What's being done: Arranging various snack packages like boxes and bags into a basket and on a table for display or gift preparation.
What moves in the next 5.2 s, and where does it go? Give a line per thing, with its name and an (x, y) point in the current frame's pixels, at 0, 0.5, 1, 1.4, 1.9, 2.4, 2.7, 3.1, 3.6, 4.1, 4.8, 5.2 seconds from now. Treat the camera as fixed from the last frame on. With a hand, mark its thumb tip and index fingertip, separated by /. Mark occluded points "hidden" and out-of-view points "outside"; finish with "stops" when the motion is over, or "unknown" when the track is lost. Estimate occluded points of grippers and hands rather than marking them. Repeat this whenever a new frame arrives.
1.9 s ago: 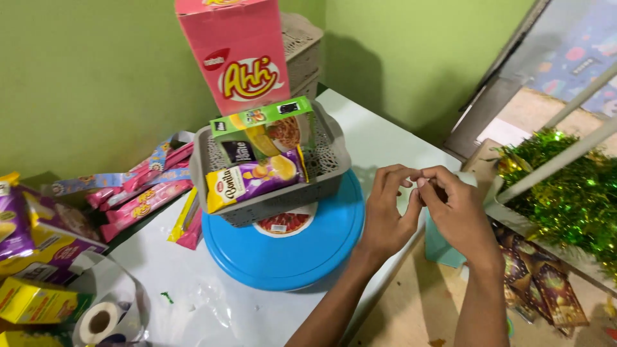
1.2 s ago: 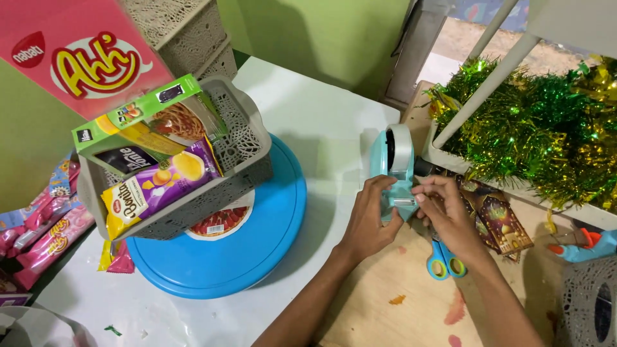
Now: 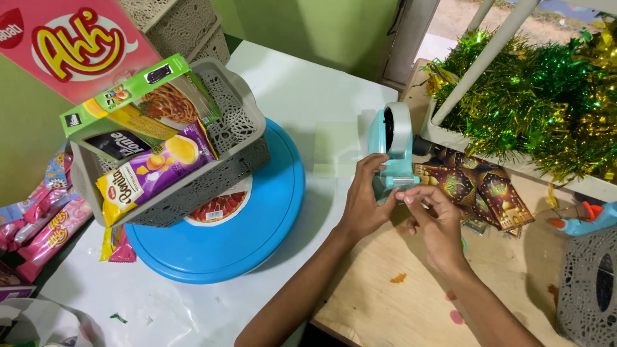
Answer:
purple and yellow Bonita snack packet: (156, 172) (156, 172) (156, 172) (156, 172) (152, 169) (51, 233) (89, 212) (80, 205) (99, 194) (111, 194) stops
piece of clear adhesive tape: (400, 191) (401, 193) (371, 207) (200, 169) hidden hidden hidden (141, 178) (135, 205) (138, 200) (159, 194) (159, 198)
left hand: (396, 190)/(387, 159) (381, 197)/(384, 158) (285, 204)/(296, 184) (121, 190)/(82, 190) (126, 189)/(100, 176) (10, 255)/outside (74, 223)/outside (98, 207)/(60, 192) (124, 207)/(101, 184) (134, 207)/(120, 201) (144, 206)/(96, 178) (145, 212)/(104, 179)
right hand: (410, 200)/(407, 194) (407, 190)/(417, 198) (377, 206)/(388, 208) (199, 171)/(203, 149) (169, 167)/(146, 144) (143, 208)/(142, 123) (137, 210)/(140, 132) (150, 176)/(142, 129) (150, 197)/(114, 163) (155, 196)/(146, 179) (168, 194)/(181, 182) (170, 193)/(181, 183)

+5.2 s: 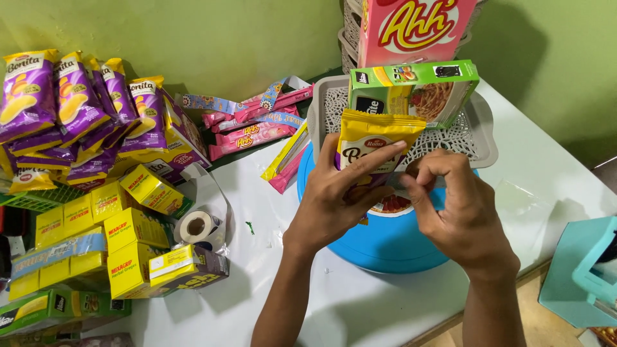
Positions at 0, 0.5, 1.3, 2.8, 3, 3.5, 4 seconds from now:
purple and yellow Bonita snack packet: (374, 154) (382, 161) (376, 153) (365, 154) (366, 154) (318, 123) (323, 52)
left hand: (391, 184)/(395, 144) (391, 186)/(405, 155) (387, 178)/(393, 142) (386, 176)/(383, 137) (384, 178)/(380, 134) (335, 144)/(255, 89) (333, 61)/outside
right hand: (408, 179)/(431, 179) (408, 180)/(432, 177) (395, 173)/(416, 144) (401, 163)/(414, 134) (387, 167)/(396, 158) (388, 162)/(396, 134) (385, 162)/(390, 141)

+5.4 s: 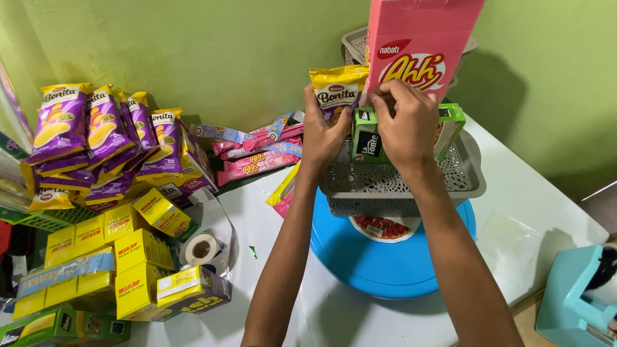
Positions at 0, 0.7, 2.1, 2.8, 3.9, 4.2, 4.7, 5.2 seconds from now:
purple and yellow Bonita snack packet: (339, 101) (344, 100) (345, 103) (345, 104) (344, 105) (345, 105) (342, 114) (342, 114)
left hand: (351, 110)/(332, 82) (352, 122)/(338, 96) (350, 134)/(342, 108) (348, 143)/(340, 114) (347, 147)/(339, 117) (348, 149)/(339, 116) (334, 155)/(292, 114) (344, 179)/(354, 176)
right hand: (374, 95)/(376, 96) (380, 95)/(382, 92) (367, 82)/(460, 21) (371, 89)/(461, 23) (370, 90)/(457, 24) (377, 94)/(458, 22) (425, 157)/(435, 131) (393, 184)/(392, 183)

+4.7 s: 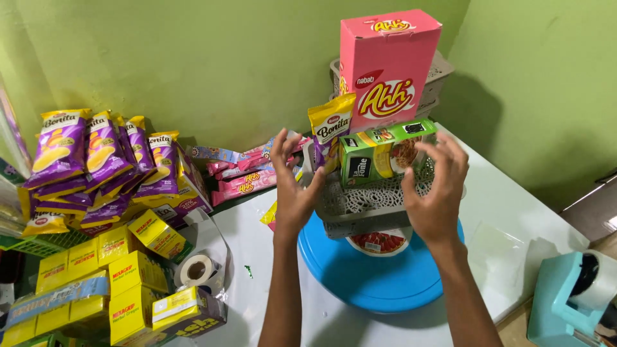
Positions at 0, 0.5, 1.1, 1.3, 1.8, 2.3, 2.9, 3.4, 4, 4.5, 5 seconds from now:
left hand: (325, 169)/(284, 131) (335, 191)/(344, 188) (349, 199)/(358, 198) (353, 201)/(361, 200) (367, 225)/(370, 206) (359, 221)/(366, 212) (319, 186)/(319, 182) (318, 191)/(325, 175) (320, 197)/(326, 165) (321, 199)/(326, 169) (323, 201)/(328, 171)
right hand: (410, 169)/(417, 145) (381, 196)/(381, 195) (369, 220)/(375, 197) (372, 220)/(375, 198) (382, 216)/(377, 199) (378, 218)/(377, 196) (377, 220)/(376, 194) (364, 216)/(373, 189) (337, 219)/(356, 177) stops

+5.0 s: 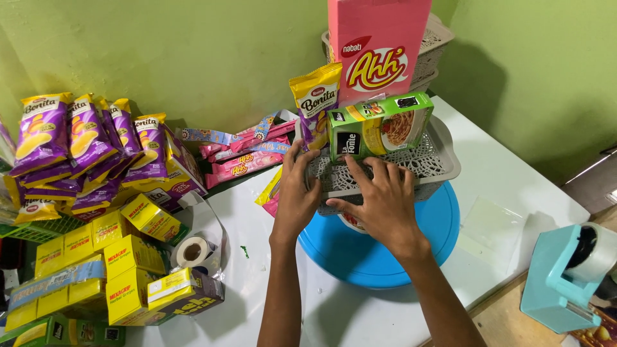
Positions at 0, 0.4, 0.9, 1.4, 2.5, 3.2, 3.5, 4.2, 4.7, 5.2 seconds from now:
purple and yellow Bonita snack packet: (40, 133) (40, 133) (40, 133) (40, 133) (40, 133) (20, 114) (88, 149) (321, 141) (329, 133) (474, 92)
gray lace-pattern plastic basket: (380, 167) (366, 167) stops
left hand: (314, 182)/(319, 152) (336, 179)/(337, 159) (507, 249)/(529, 234) (400, 205)/(416, 206) (132, 215)/(122, 200) (113, 221)/(100, 206) (98, 224)/(87, 205) (343, 218)/(334, 186) (321, 226)/(317, 193) (326, 118)/(315, 119)
right hand: (328, 205)/(350, 157) (375, 184)/(386, 157) (520, 229)/(516, 206) (408, 216)/(406, 191) (146, 196)/(144, 192) (71, 153)/(52, 141) (147, 192)/(129, 171) (360, 211)/(360, 181) (342, 209)/(358, 188) (435, 148)/(455, 143)

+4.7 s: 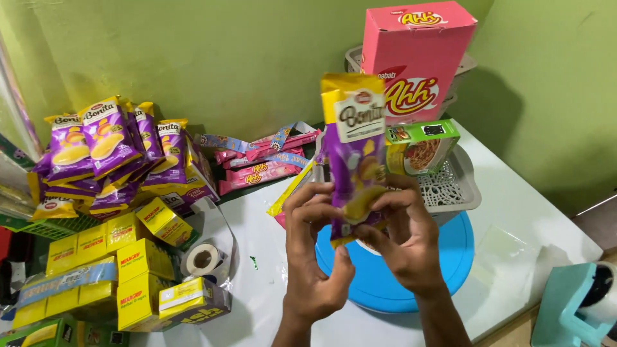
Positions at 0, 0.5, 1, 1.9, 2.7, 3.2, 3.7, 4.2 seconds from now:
purple and yellow Bonita snack packet: (356, 157) (491, 124) (464, 132) (465, 134) (482, 150) (481, 159) (463, 158) (452, 155)
gray lace-pattern plastic basket: (410, 183) (410, 183) (410, 183) (410, 183) (392, 189) stops
left hand: (341, 247)/(339, 215) (344, 136)/(333, 136) (351, 140)/(333, 123) (369, 110)/(333, 86) (324, 181)/(320, 160) (342, 184)/(331, 162) (377, 199)/(389, 199) (413, 190)/(409, 165)
right hand: (359, 230)/(376, 210) (452, 174)/(472, 171) (433, 175)/(455, 175) (432, 174)/(453, 176) (449, 184)/(479, 193) (442, 197)/(473, 212) (435, 202)/(464, 214) (434, 204)/(460, 211)

